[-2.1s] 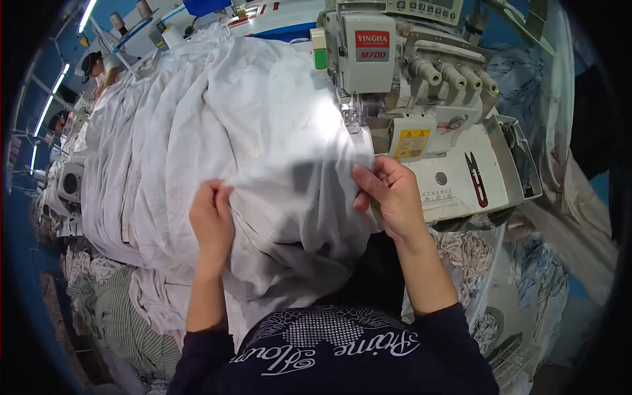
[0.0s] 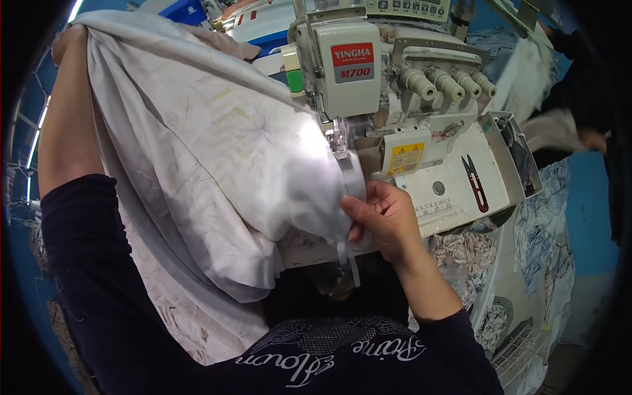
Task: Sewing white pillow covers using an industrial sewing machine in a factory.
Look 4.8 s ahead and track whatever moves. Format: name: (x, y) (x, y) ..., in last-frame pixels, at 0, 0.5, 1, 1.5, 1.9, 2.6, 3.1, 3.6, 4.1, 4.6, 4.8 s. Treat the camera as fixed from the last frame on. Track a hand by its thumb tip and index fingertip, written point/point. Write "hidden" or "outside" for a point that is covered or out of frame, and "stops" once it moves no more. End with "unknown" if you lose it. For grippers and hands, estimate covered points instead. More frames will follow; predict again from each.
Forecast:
large white fabric cover: (222, 163) (252, 176) (238, 175) (253, 155) (249, 170) (238, 179) (233, 175) (224, 222) (271, 254) (277, 242) (251, 252)
right hand: (345, 202)/(347, 206) (355, 193)/(353, 197) (334, 194)/(333, 205) (336, 193)/(332, 201) (369, 198)/(391, 184) (352, 212)/(345, 184) (330, 215)/(330, 199) (281, 278)/(288, 272) (317, 276)/(343, 235) (348, 299)/(353, 280) (335, 258)/(353, 216)

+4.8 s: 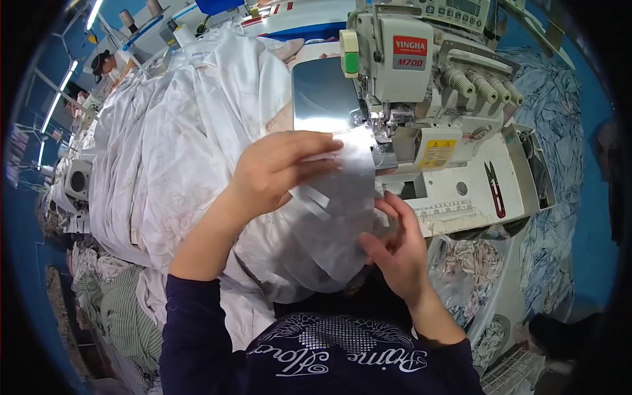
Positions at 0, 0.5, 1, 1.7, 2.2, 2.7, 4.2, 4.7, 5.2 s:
large white fabric cover: (281, 222) (280, 230) (298, 230) (303, 232) (303, 225) (298, 196) (274, 221) (167, 287) (157, 313)
left hand: (309, 168)/(331, 154) (306, 190)/(344, 172) (337, 181)/(379, 157) (340, 177)/(376, 154) (340, 175)/(368, 159) (309, 131)/(357, 115) (312, 291)/(293, 271) (128, 311)/(112, 307) (76, 304)/(81, 297)
right hand: (364, 239)/(384, 201) (348, 267)/(347, 259) (375, 220)/(371, 217) (383, 219)/(379, 215) (384, 217)/(380, 214) (385, 210)/(382, 206) (300, 284)/(299, 273) outside (208, 316)/(191, 290)

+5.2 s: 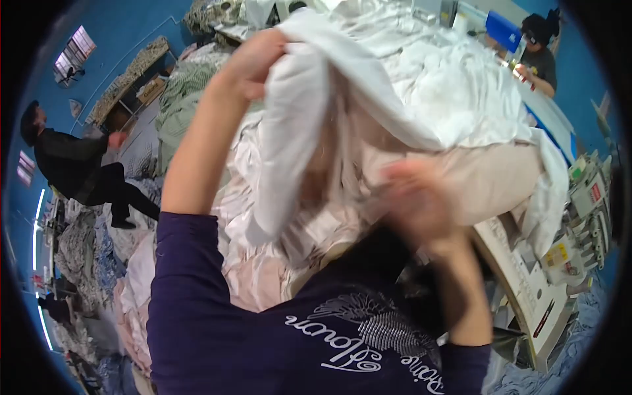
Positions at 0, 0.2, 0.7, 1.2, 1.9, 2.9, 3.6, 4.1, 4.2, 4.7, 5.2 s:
large white fabric cover: (375, 138) (412, 138) (462, 189) (448, 160) (467, 187) (454, 172) (446, 164) (439, 160) (441, 158) (437, 161) (438, 165)
left hand: (301, 36)/(324, 41) outside/(447, 5) (505, 126)/(493, 139) (467, 297)/(476, 283) (416, 110)/(407, 79) (416, 125)/(417, 93) (428, 129)/(432, 125) (384, 102)/(384, 99) (387, 102)/(392, 99) (427, 110)/(421, 83) (412, 83)/(409, 77)
right hand: (410, 189)/(417, 161) (323, 234)/(333, 203) (572, 277)/(582, 275) (505, 311)/(519, 299) (498, 313)/(510, 306) (436, 285)/(446, 276) (484, 294)/(485, 281) (488, 295)/(482, 295) (485, 291)/(480, 293) (491, 298)/(484, 299) (515, 321)/(509, 316)

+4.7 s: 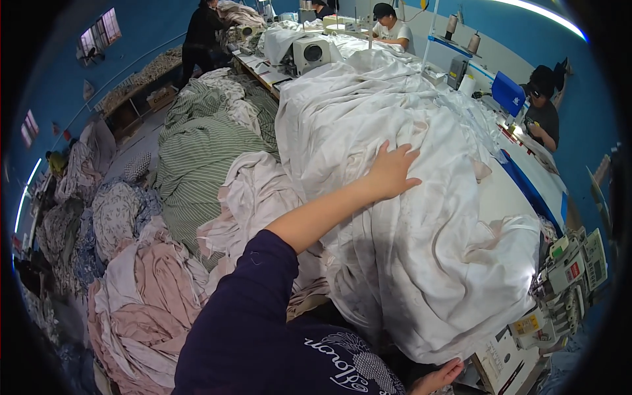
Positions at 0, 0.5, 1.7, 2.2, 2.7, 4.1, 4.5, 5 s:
large white fabric cover: (420, 232) (419, 239) (464, 260) (468, 259) (471, 260) (488, 255) (498, 250) (501, 242)
left hand: (418, 181)/(416, 153) (408, 153)/(406, 146) (406, 234)/(409, 233) (434, 236)/(442, 234) (436, 231)/(449, 216) (475, 161)/(473, 155) (504, 139)/(503, 137) (508, 81)/(510, 79)
right hand: (456, 360)/(450, 360) (477, 382)/(472, 377) (501, 315)/(500, 311) (489, 320)/(487, 316) (493, 322)/(489, 319) (507, 312)/(503, 310) stops

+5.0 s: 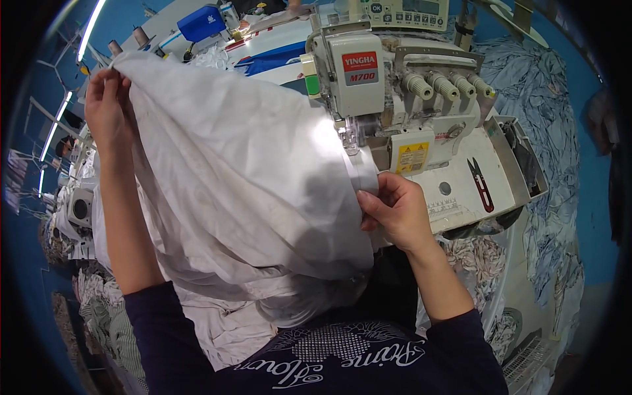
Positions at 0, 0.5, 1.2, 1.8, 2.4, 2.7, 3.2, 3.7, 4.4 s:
large white fabric cover: (247, 178) (240, 165) (256, 192) (240, 192) (234, 198) (251, 197) (235, 199) (244, 210) (252, 218)
left hand: (110, 74)/(111, 69) (113, 25)/(116, 19) (175, 150)/(180, 150) (155, 157)/(161, 150) (153, 180)/(154, 173) (249, 200)/(245, 169) (265, 266)/(260, 247) (247, 252)/(243, 250) (164, 218)/(162, 215)
right hand: (359, 196)/(361, 194) (361, 194)/(365, 194) (368, 194)/(372, 200) (372, 194)/(378, 199) (369, 197)/(371, 194) (378, 196)/(379, 193) (371, 208)/(373, 205) (364, 257)/(374, 266) (354, 294)/(358, 290)

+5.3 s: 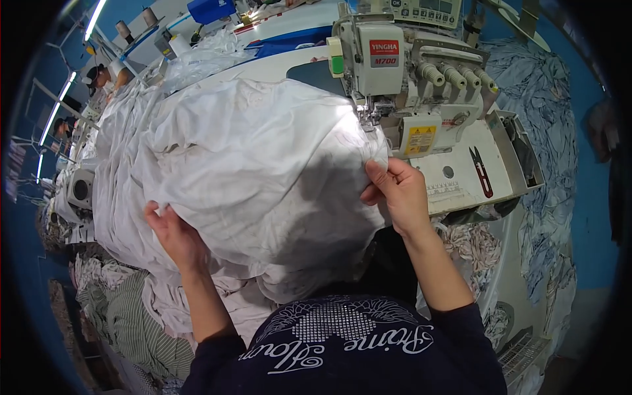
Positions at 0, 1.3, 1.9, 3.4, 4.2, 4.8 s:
large white fabric cover: (262, 178) (261, 136) (268, 147) (261, 135) (275, 150) (276, 153)
left hand: (168, 203)/(166, 204) (101, 24)/(108, 14) (183, 86)/(183, 71) outside (164, 49)/(156, 55) (241, 183)/(241, 178)
right hand: (369, 166)/(364, 175) (372, 171)/(372, 176) (371, 169)/(370, 175) (367, 173)/(368, 178) (366, 174)/(368, 181) (370, 169)/(375, 182)

